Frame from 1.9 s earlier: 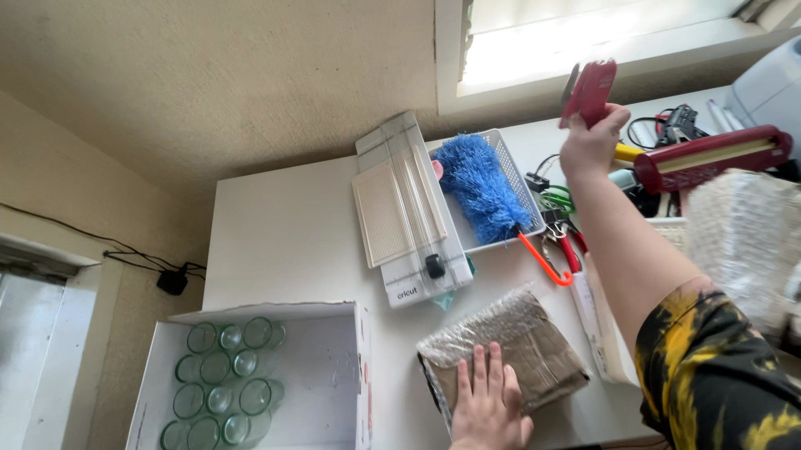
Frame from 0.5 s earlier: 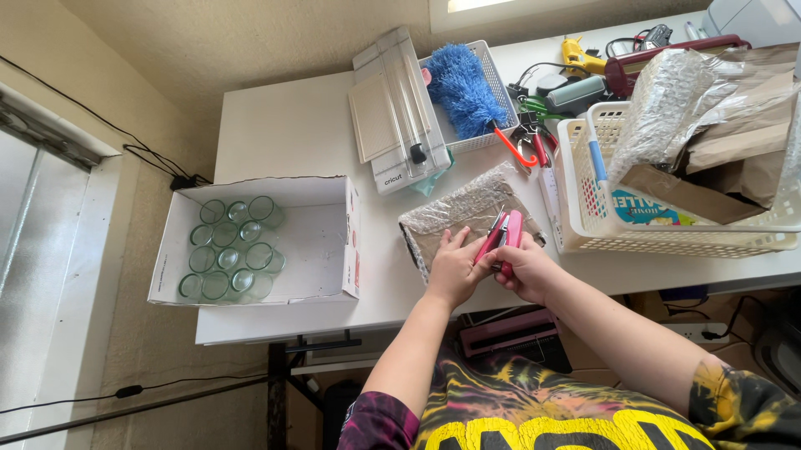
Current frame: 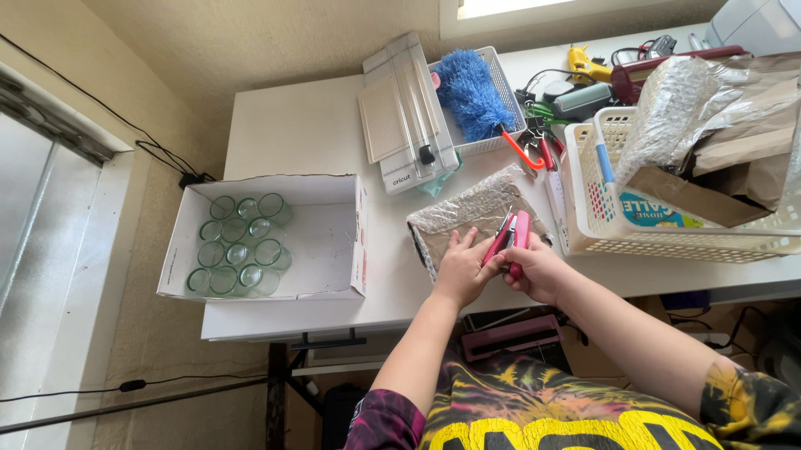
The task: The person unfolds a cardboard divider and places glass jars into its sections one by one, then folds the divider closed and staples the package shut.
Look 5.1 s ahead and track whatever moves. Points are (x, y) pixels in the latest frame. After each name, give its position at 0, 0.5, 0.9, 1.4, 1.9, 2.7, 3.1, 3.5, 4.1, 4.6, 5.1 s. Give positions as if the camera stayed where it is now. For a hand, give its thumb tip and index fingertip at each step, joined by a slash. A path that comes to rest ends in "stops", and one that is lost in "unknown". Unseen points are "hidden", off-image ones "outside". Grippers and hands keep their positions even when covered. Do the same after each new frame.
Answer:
pink stapler: (511, 243) (525, 258) (527, 275) (544, 281) (537, 300) (615, 294) (511, 322) (496, 322) (554, 261) (530, 242) (527, 241)
left hand: (504, 259)/(497, 237) (527, 268)/(516, 269) (529, 284)/(514, 289) (546, 294)/(525, 294) (509, 315)/(489, 306) (514, 281)/(503, 259) (480, 261)/(479, 238) (485, 268)/(483, 246) (492, 260)/(512, 238) stops
right hand: (500, 255)/(511, 240) (509, 297)/(509, 262) (522, 309)/(511, 277) (528, 317)/(530, 293) (570, 349)/(555, 332) (612, 275)/(598, 279) (518, 340)/(527, 317) (505, 339)/(512, 314) (544, 265)/(555, 231) (534, 258)/(527, 224) (537, 262)/(528, 226)

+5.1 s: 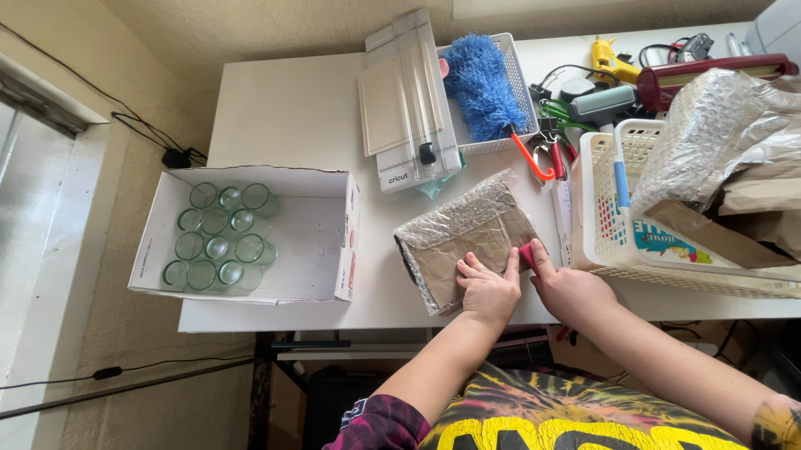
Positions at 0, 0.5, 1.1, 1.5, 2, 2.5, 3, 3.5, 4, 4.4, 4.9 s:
pink stapler: (531, 256) (567, 288) (513, 296) (480, 294) (469, 290) (498, 289) (526, 283) (530, 275) (513, 267) (509, 265) (503, 263)
brown cardboard and bubble wrap package: (466, 241) (472, 240) (472, 235) (469, 232) (469, 230) (471, 232) (470, 226) stops
left hand: (494, 273)/(513, 249) (497, 284)/(489, 254) (465, 304)/(455, 278) (466, 298)/(457, 287) (467, 303)/(471, 286) (471, 305)/(466, 275) (483, 284)/(486, 250) (485, 263)/(480, 252) (493, 285)/(486, 254) (493, 283)/(485, 253) (493, 281)/(492, 249)
right hand: (539, 279)/(533, 240) (561, 289)/(572, 253) (513, 314)/(514, 269) (486, 313)/(479, 274) (484, 315)/(473, 280) (497, 305)/(493, 264) (525, 296)/(526, 255) (527, 292)/(530, 249) (515, 287)/(510, 246) (513, 286)/(508, 248) (507, 287)/(510, 247)

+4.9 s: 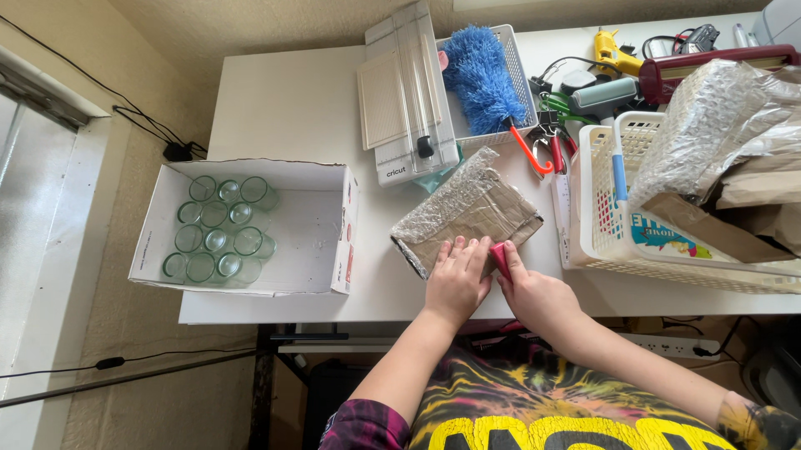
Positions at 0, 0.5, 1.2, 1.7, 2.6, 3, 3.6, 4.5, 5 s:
pink stapler: (499, 259) (499, 259) (549, 285) (541, 278) (553, 284) (561, 284) (526, 265) (509, 263) (509, 265)
brown cardboard and bubble wrap package: (467, 216) (465, 214) (457, 233) (457, 234) (453, 232) (457, 237) stops
left hand: (490, 277)/(488, 245) (490, 272)/(496, 244) (458, 281)/(455, 262) (491, 280)/(494, 248) (512, 249)/(507, 243) (510, 295)/(511, 269) (494, 273)/(498, 250) (502, 276)/(491, 260) (508, 267)/(488, 244)
right hand: (503, 282)/(506, 242) (502, 283)/(504, 243) (544, 298)/(553, 257) (534, 290)/(547, 252) (549, 299)/(561, 260) (552, 299)/(567, 257) (527, 280)/(520, 245) (528, 279)/(508, 252) (527, 279)/(510, 253)

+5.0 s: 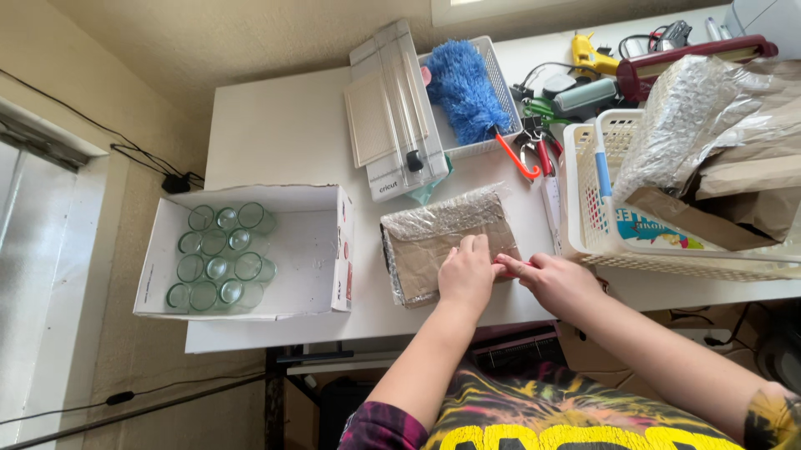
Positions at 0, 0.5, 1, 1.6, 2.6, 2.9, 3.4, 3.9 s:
pink stapler: (504, 266) (559, 266) (588, 283) (542, 270) (529, 235) (521, 227) (532, 246) (532, 246)
brown cardboard and bubble wrap package: (448, 245) (449, 240) (449, 241) (449, 241) (451, 242) (450, 246) (453, 292) (452, 325)
left hand: (503, 268)/(481, 247) (493, 276)/(493, 252) (479, 273)/(485, 243) (413, 256)/(373, 248) (413, 258)/(389, 249) (411, 260)/(389, 248) (401, 294)/(386, 280) (405, 327)/(403, 322)
right hand: (522, 278)/(503, 254) (556, 280)/(558, 238) (590, 293)/(610, 261) (545, 288)/(556, 266) (537, 256)/(536, 236) (521, 237)/(523, 223) (519, 295)/(515, 293) (513, 321)/(516, 319)

